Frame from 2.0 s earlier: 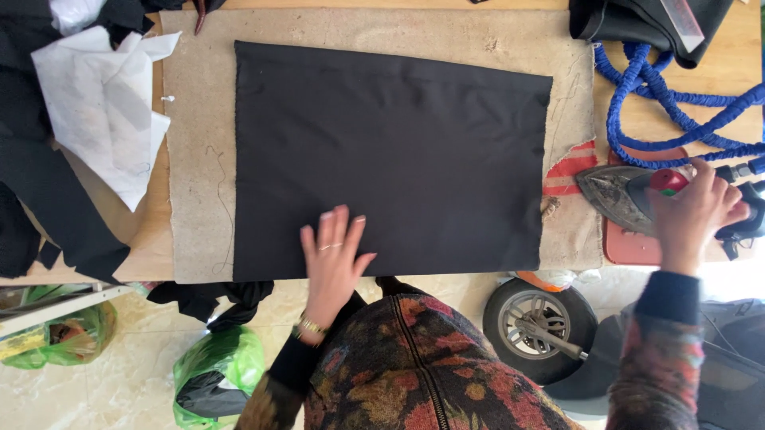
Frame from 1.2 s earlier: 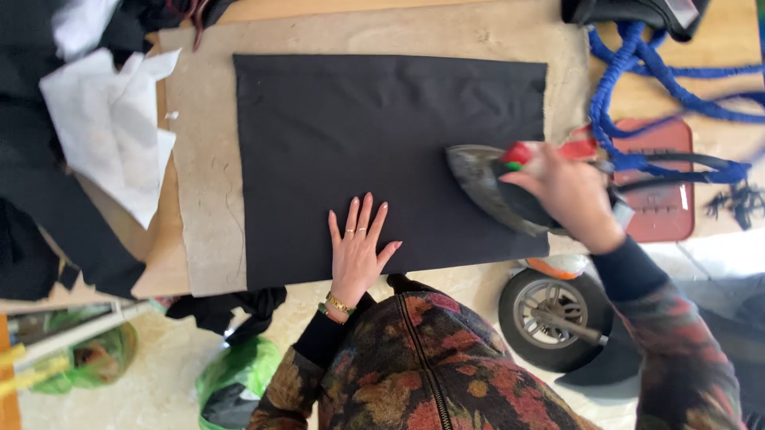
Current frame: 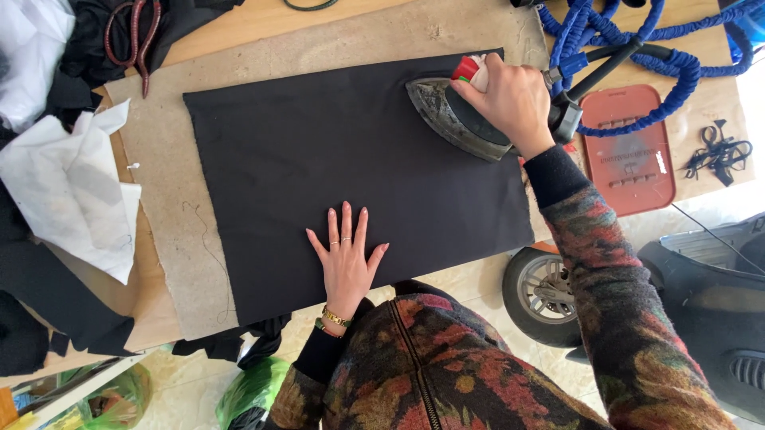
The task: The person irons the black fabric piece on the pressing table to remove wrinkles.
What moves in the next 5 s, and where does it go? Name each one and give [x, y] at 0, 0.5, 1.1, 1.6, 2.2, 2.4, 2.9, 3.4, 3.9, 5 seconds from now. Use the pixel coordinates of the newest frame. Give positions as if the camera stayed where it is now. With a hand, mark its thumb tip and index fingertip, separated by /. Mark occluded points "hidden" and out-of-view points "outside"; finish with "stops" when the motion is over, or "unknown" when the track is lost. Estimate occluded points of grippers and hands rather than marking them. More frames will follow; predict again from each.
steam iron with red button and blue hose: [480, 115] [476, 114] [479, 91] [481, 101] [478, 96] [478, 92] [477, 97] [486, 152] [454, 186] [359, 181]
left hand: [388, 243]/[364, 207] [387, 243]/[363, 208] [387, 243]/[360, 208] [386, 243]/[360, 208] [388, 242]/[360, 207] [387, 243]/[359, 208] [387, 242]/[358, 207] [385, 242]/[359, 208] [382, 241]/[355, 211] [281, 283]/[245, 279]
right hand: [455, 81]/[495, 80] [448, 97]/[489, 78] [450, 67]/[492, 56] [451, 97]/[499, 76] [449, 79]/[493, 60] [448, 71]/[496, 59] [449, 80]/[493, 68] [466, 171]/[491, 138] [428, 199]/[461, 176] [326, 184]/[355, 151]

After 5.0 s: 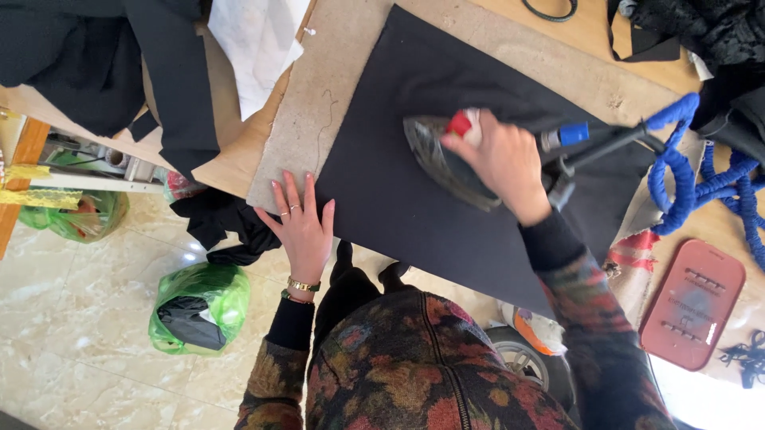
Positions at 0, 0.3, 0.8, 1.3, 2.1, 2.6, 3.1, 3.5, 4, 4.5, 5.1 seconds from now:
steam iron with red button and blue hose: [473, 160] [463, 230] [405, 195] [406, 200] [392, 213] [424, 222] [384, 197] [378, 187] [385, 185] [393, 180] [399, 142]
left hand: [334, 199]/[309, 174] [325, 200]/[304, 176] [306, 207]/[297, 186] [301, 206]/[294, 186] [288, 210]/[279, 195] [298, 215]/[288, 202] [292, 216]/[283, 205] [305, 218]/[304, 210] [342, 221]/[342, 215] [331, 208]/[328, 206] [340, 202]/[341, 197]
right hand: [444, 144]/[483, 135] [434, 244]/[468, 225] [364, 199]/[397, 175] [372, 221]/[395, 185] [358, 230]/[384, 204] [395, 242]/[425, 220] [347, 205]/[376, 176] [338, 194]/[369, 166] [349, 194]/[379, 168] [362, 192]/[391, 168] [375, 128]/[408, 114]

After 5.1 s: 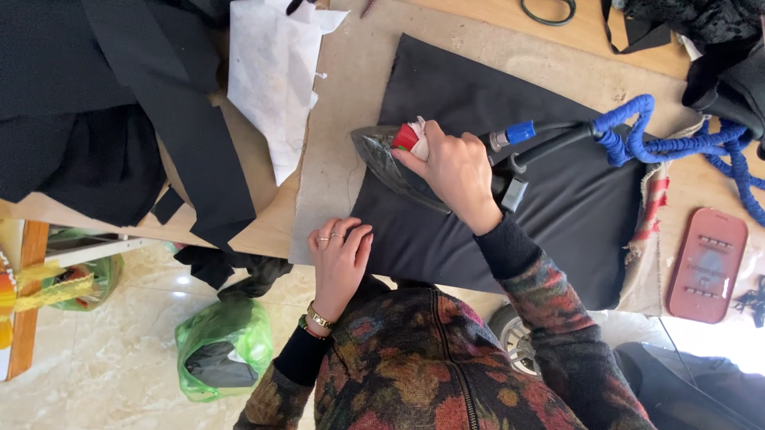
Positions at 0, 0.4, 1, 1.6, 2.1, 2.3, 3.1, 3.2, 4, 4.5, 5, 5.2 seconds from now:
steam iron with red button and blue hose: [424, 167] [422, 166] [436, 198] [445, 188] [434, 142] [435, 137] [440, 125] [440, 124] [505, 216] [486, 145] [454, 106] [453, 106]
left hand: [371, 235]/[370, 230] [376, 229]/[375, 219] [381, 225]/[378, 217] [386, 223]/[382, 214] [380, 221]/[375, 212] [381, 223]/[377, 214] [380, 230]/[376, 213] [380, 230]/[375, 213] [364, 222]/[345, 214] [352, 222]/[341, 229] [348, 223]/[332, 211] [413, 229]/[404, 206]
right hand: [398, 158]/[430, 138] [396, 156]/[428, 136] [407, 194]/[440, 177] [413, 186]/[451, 173] [405, 125]/[444, 110] [408, 113]/[448, 100] [410, 90]/[452, 90] [408, 92]/[451, 94] [480, 208]/[513, 186] [459, 126]/[491, 112] [423, 71]/[462, 63] [421, 71]/[461, 64]

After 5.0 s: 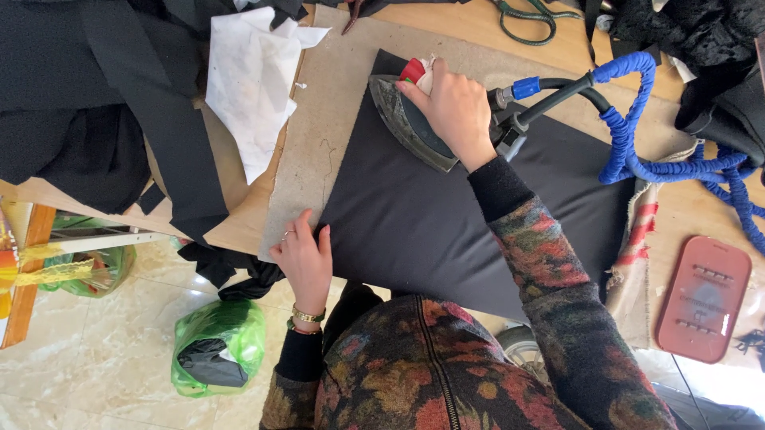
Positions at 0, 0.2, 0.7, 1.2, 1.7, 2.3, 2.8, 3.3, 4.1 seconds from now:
steam iron with red button and blue hose: [430, 119] [429, 119] [430, 118] [432, 118] [432, 125] [432, 136] [431, 127] [435, 138] [464, 169]
left hand: [325, 227]/[311, 214] [387, 236]/[378, 213] [407, 258]/[405, 220] [404, 252]/[400, 220] [392, 245]/[388, 219] [394, 244]/[389, 219] [389, 243]/[385, 219] stops
right hand: [398, 85]/[439, 79] [397, 85]/[437, 80] [398, 81]/[440, 77] [397, 85]/[439, 73] [398, 94]/[442, 87] [400, 110]/[443, 100] [396, 101]/[439, 85] [401, 116]/[440, 102] [433, 166]/[472, 144]

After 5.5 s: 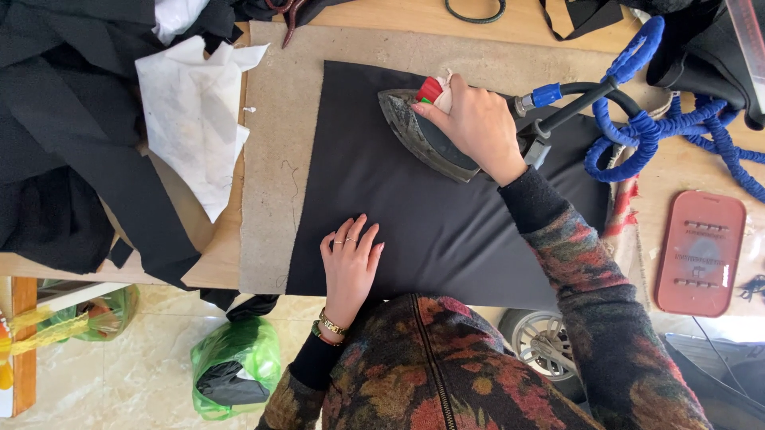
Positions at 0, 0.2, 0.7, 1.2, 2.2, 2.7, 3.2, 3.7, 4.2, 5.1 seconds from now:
steam iron with red button and blue hose: [447, 134] [447, 132] [447, 132] [446, 136] [447, 154] [384, 131] [389, 123] [457, 206] [466, 135] [473, 120]
left hand: [379, 243]/[376, 228] [379, 243]/[375, 229] [380, 244]/[376, 228] [385, 244]/[380, 227] [368, 232]/[339, 200] [366, 230]/[333, 202] [360, 229]/[330, 204] [370, 230]/[347, 200] [386, 248]/[381, 224] [539, 319]/[566, 273]
right hand: [418, 109]/[458, 97] [416, 109]/[459, 97] [415, 108]/[458, 96] [415, 138]/[445, 97] [419, 174]/[438, 132] [343, 131]/[378, 99] [351, 110]/[382, 68] [425, 212]/[459, 183] [434, 127]/[483, 111] [437, 105]/[474, 86]

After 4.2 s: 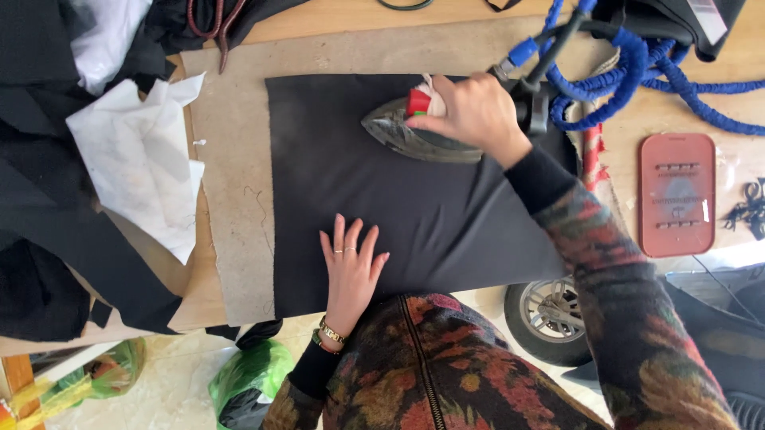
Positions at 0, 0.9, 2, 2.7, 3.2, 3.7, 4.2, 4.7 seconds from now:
steam iron with red button and blue hose: [441, 127] [446, 111] [437, 119] [457, 153] [455, 135] [452, 130] [450, 106] [464, 147]
left hand: [385, 252]/[376, 230] [548, 290]/[565, 239] [339, 243]/[297, 226] [338, 220]/[301, 200] [333, 219]/[295, 201] [336, 221]/[296, 207] [336, 226]/[296, 210] [336, 227]/[296, 213]
right hand: [408, 125]/[453, 100] [406, 104]/[440, 77] [400, 101]/[436, 85] [427, 160]/[459, 135] [430, 132]/[458, 109] [423, 125]/[451, 95] [411, 76]/[451, 66] [432, 154]/[455, 124]

